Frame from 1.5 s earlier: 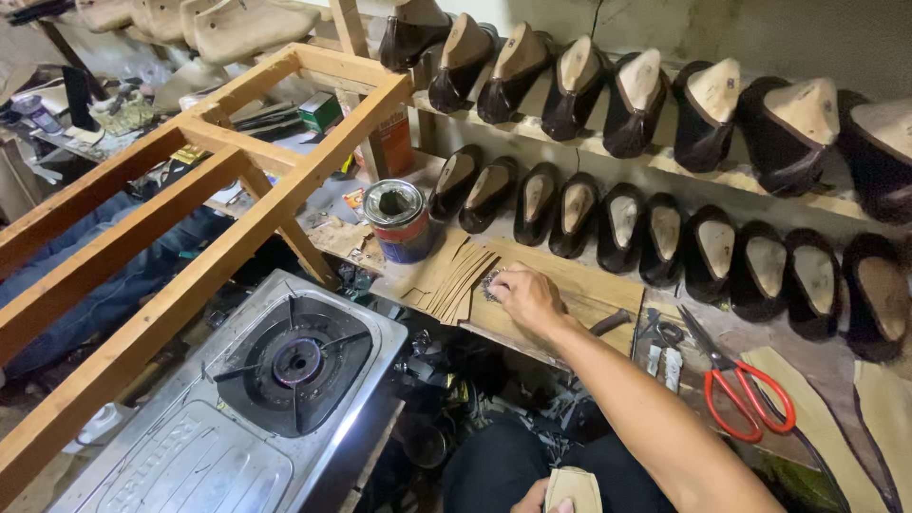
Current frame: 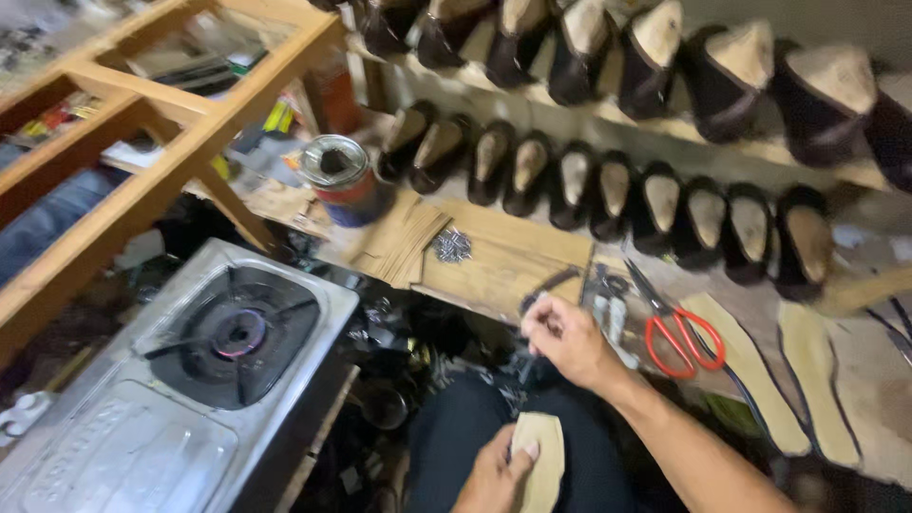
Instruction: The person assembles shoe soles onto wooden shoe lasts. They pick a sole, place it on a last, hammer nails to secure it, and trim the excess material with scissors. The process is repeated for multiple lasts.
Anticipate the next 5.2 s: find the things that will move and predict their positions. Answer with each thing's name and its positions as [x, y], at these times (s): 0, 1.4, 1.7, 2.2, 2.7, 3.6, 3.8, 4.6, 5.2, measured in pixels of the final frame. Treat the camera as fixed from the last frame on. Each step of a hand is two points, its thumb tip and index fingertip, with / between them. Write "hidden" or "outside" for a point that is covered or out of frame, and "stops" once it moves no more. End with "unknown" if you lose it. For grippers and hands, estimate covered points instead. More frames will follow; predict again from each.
hammer with white-wrapped handle: [553, 289] [553, 289] [553, 289] [617, 439] [596, 501] [553, 332] [535, 303] [547, 326] [547, 326]
red-handled scissors: [670, 322] [670, 322] [670, 322] [670, 322] [670, 322] [670, 322] [670, 322] [659, 367] outside
wooden shoe last: hidden hidden hidden hidden hidden hidden hidden [463, 482] [482, 506]
tan sole with black edging: [537, 459] [547, 512] [548, 506] [541, 496] [544, 501] [558, 451] [549, 448] [450, 420] [473, 446]
left hand: [536, 447]/[538, 427] [551, 468]/[558, 462] [551, 464]/[553, 460] [542, 456]/[545, 455] [550, 461]/[550, 461] [583, 507]/[543, 423] [567, 499]/[532, 418] [443, 444]/[451, 420] [453, 475]/[462, 448]
right hand: [528, 326]/[528, 328] [556, 457]/[564, 448] [578, 382]/[586, 367] [602, 462]/[610, 429] outside/[611, 503] [567, 368]/[566, 329] [548, 335]/[544, 301] [644, 412]/[652, 386] outside

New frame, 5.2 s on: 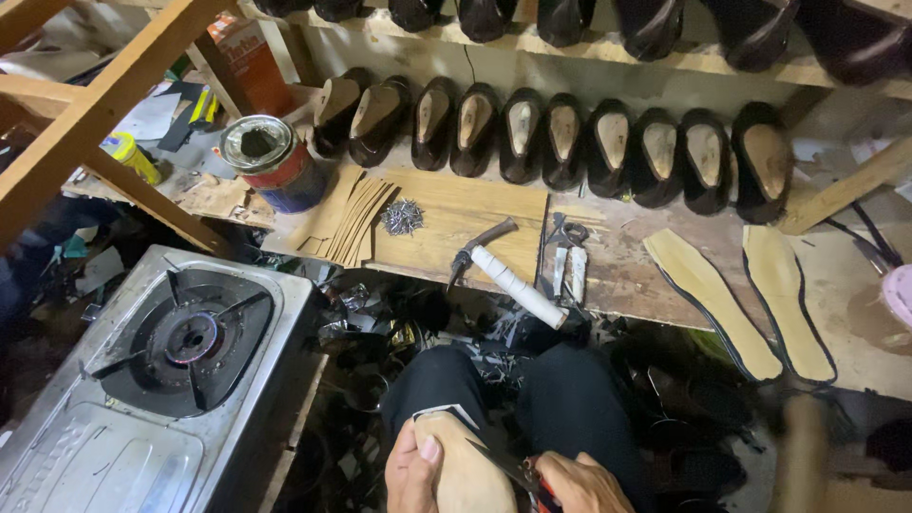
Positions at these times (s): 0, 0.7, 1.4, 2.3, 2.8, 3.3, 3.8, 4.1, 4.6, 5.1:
red-handled scissors: [527, 482] [540, 484] [578, 434] [551, 472] [555, 482] [581, 457] [706, 395] [594, 452] [563, 481] [595, 498]
wooden shoe last: [463, 467] [481, 476] [496, 471] [365, 434] [365, 446] [362, 454] [561, 448] [466, 463] [496, 496] [509, 512]
tan sole with black edging: [449, 410] [469, 423] [483, 414] [391, 397] [389, 407] [379, 408] [541, 400] [424, 402] [490, 461] [502, 475]
left hand: [430, 442]/[439, 414] [455, 454]/[470, 428] [477, 444]/[488, 412] [460, 472]/[445, 410] [453, 467]/[443, 417] [386, 428]/[375, 394] [471, 486]/[460, 438] [400, 435]/[405, 403] [506, 507]/[517, 476] outside/[533, 498]
right hand: [535, 495]/[539, 464] [549, 492]/[559, 478] [551, 462]/[549, 435] [537, 492]/[552, 471] [552, 503]/[558, 481] [570, 494]/[573, 477] [678, 405]/[642, 392] [580, 469]/[574, 461] outside/[568, 470] outside/[625, 499]

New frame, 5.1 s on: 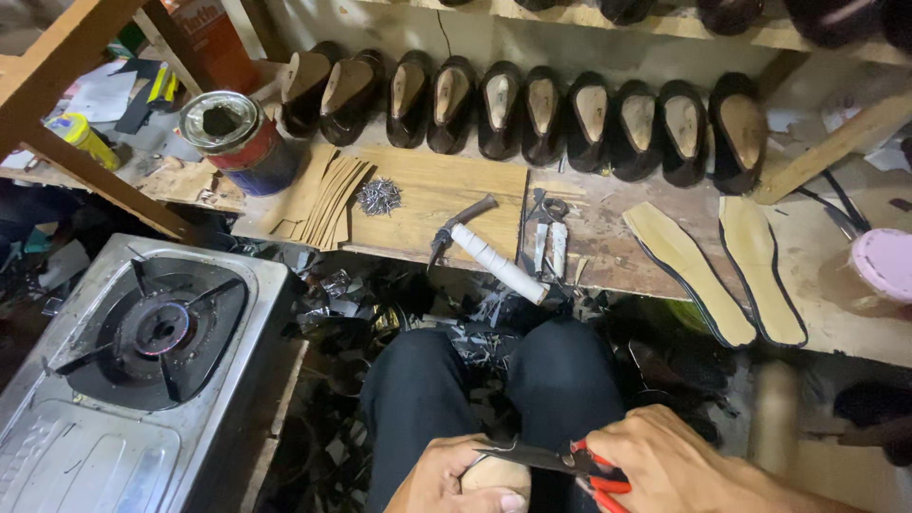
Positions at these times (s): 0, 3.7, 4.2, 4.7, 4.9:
red-handled scissors: [577, 465] [612, 239] stops
wooden shoe last: [494, 484] outside outside hidden hidden
tan sole with black edging: [487, 449] outside outside hidden hidden
wooden shoe last: hidden outside outside [866, 84] [801, 180]
right hand: [596, 484]/[607, 464] outside outside unknown

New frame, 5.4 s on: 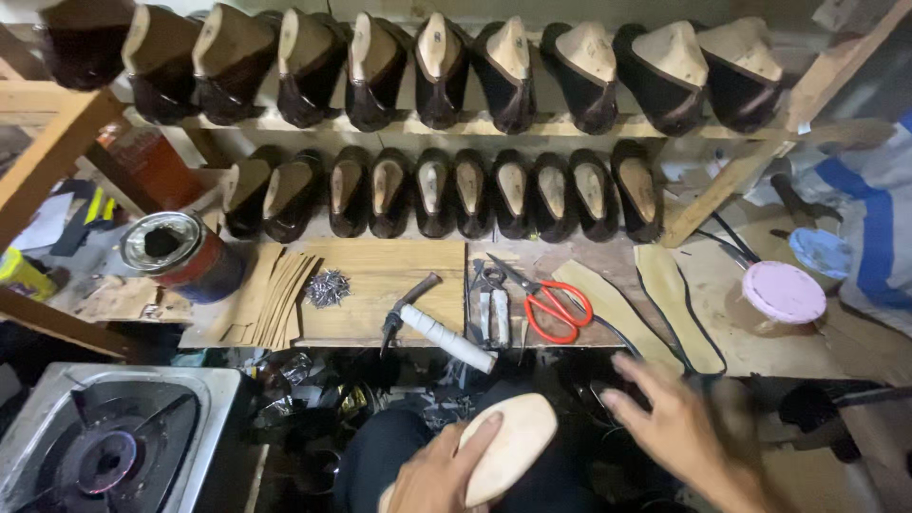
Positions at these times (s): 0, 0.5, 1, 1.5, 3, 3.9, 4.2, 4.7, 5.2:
wooden shoe last: [492, 453] [452, 455] [453, 456] [454, 452] [447, 435] [448, 452] [451, 458] [451, 440] [466, 408]
tan sole with black edging: [618, 313] [622, 291] [652, 269] [625, 365] [453, 441] [453, 482] [452, 489] [460, 465] [470, 432]
left hand: [482, 488]/[486, 412] [450, 459]/[469, 413] [456, 460]/[475, 415] [453, 453]/[469, 408] [404, 487]/[379, 424] [371, 507]/[367, 482] outside/[365, 489] [391, 482]/[384, 459] [415, 436]/[407, 424]
right hand: [614, 409]/[620, 375] [634, 349]/[645, 318] [667, 326]/[684, 263] [706, 350]/[682, 286] [425, 476]/[417, 445] [532, 453]/[523, 426] [532, 459]/[522, 441] [535, 432]/[530, 427] [401, 316]/[399, 305]

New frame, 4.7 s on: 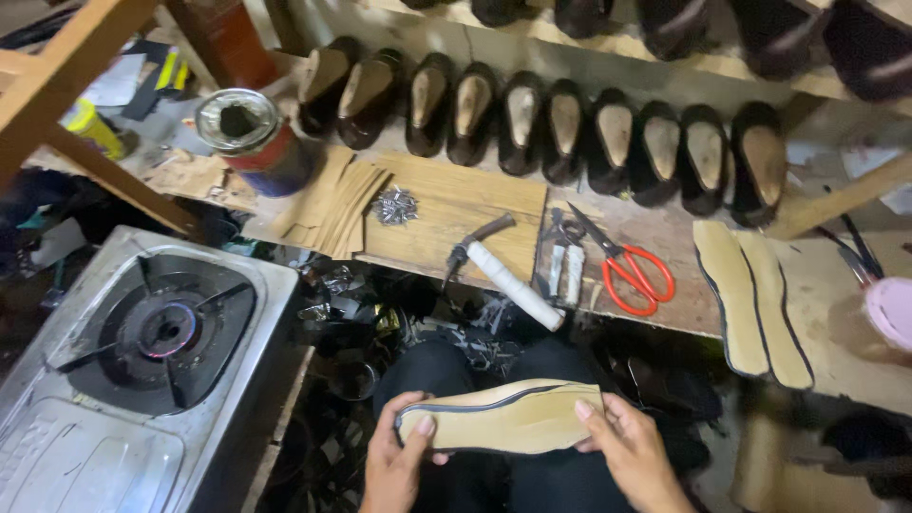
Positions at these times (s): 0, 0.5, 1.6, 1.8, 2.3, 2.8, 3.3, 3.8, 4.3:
hammer with white-wrapped handle: [504, 281] [504, 281] [504, 281] [504, 281] [504, 281] [504, 281] [504, 281] [504, 281] [491, 256]
wooden shoe last: [492, 395] [513, 367] hidden hidden hidden hidden hidden hidden hidden
tan sole with black edging: [502, 423] [518, 393] [515, 383] [511, 387] [512, 390] [527, 375] [528, 373] [519, 383] [513, 379]
left hand: [427, 420]/[422, 396] [457, 382]/[448, 367] [455, 374]/[447, 359] [454, 371]/[447, 356] [447, 369]/[442, 352] [447, 378]/[443, 358] [440, 375]/[442, 352] [449, 376]/[445, 354] [452, 362]/[442, 348]
right hand: [581, 408]/[574, 401] [472, 261]/[470, 248] [431, 218]/[430, 204] [432, 310]/[427, 300] [437, 368]/[430, 355] [421, 370]/[418, 358] [421, 373]/[420, 366] [424, 370]/[425, 368] [491, 279]/[497, 241]

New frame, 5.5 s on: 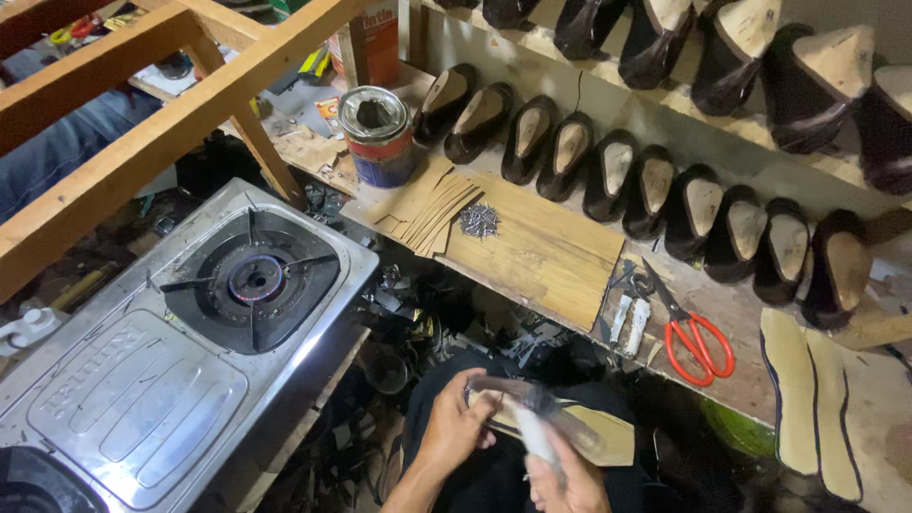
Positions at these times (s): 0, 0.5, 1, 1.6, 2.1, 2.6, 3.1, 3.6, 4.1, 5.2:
hammer with white-wrapped handle: [534, 432] [575, 318] [598, 315] [583, 273] stops
tan sole with black edging: [559, 427] [553, 427] [522, 419] [532, 476] [529, 486] [504, 443] [499, 431] [505, 433] [507, 432] [551, 493]
left hand: [492, 397]/[488, 376] [496, 397]/[489, 379] [443, 420]/[439, 400] [510, 496]/[502, 438] [521, 483]/[519, 442] [499, 427]/[504, 404] [497, 425]/[501, 399] [502, 430]/[507, 404] [503, 429]/[507, 402] [570, 453]/[559, 427]
right hand: [530, 458]/[533, 422] [575, 347]/[582, 313] [661, 372]/[664, 343] [551, 479]/[564, 436] [541, 494]/[545, 453] [516, 261]/[516, 250] [491, 219]/[486, 206] [497, 223]/[499, 211] [511, 211]/[512, 200] [593, 465]/[586, 460]

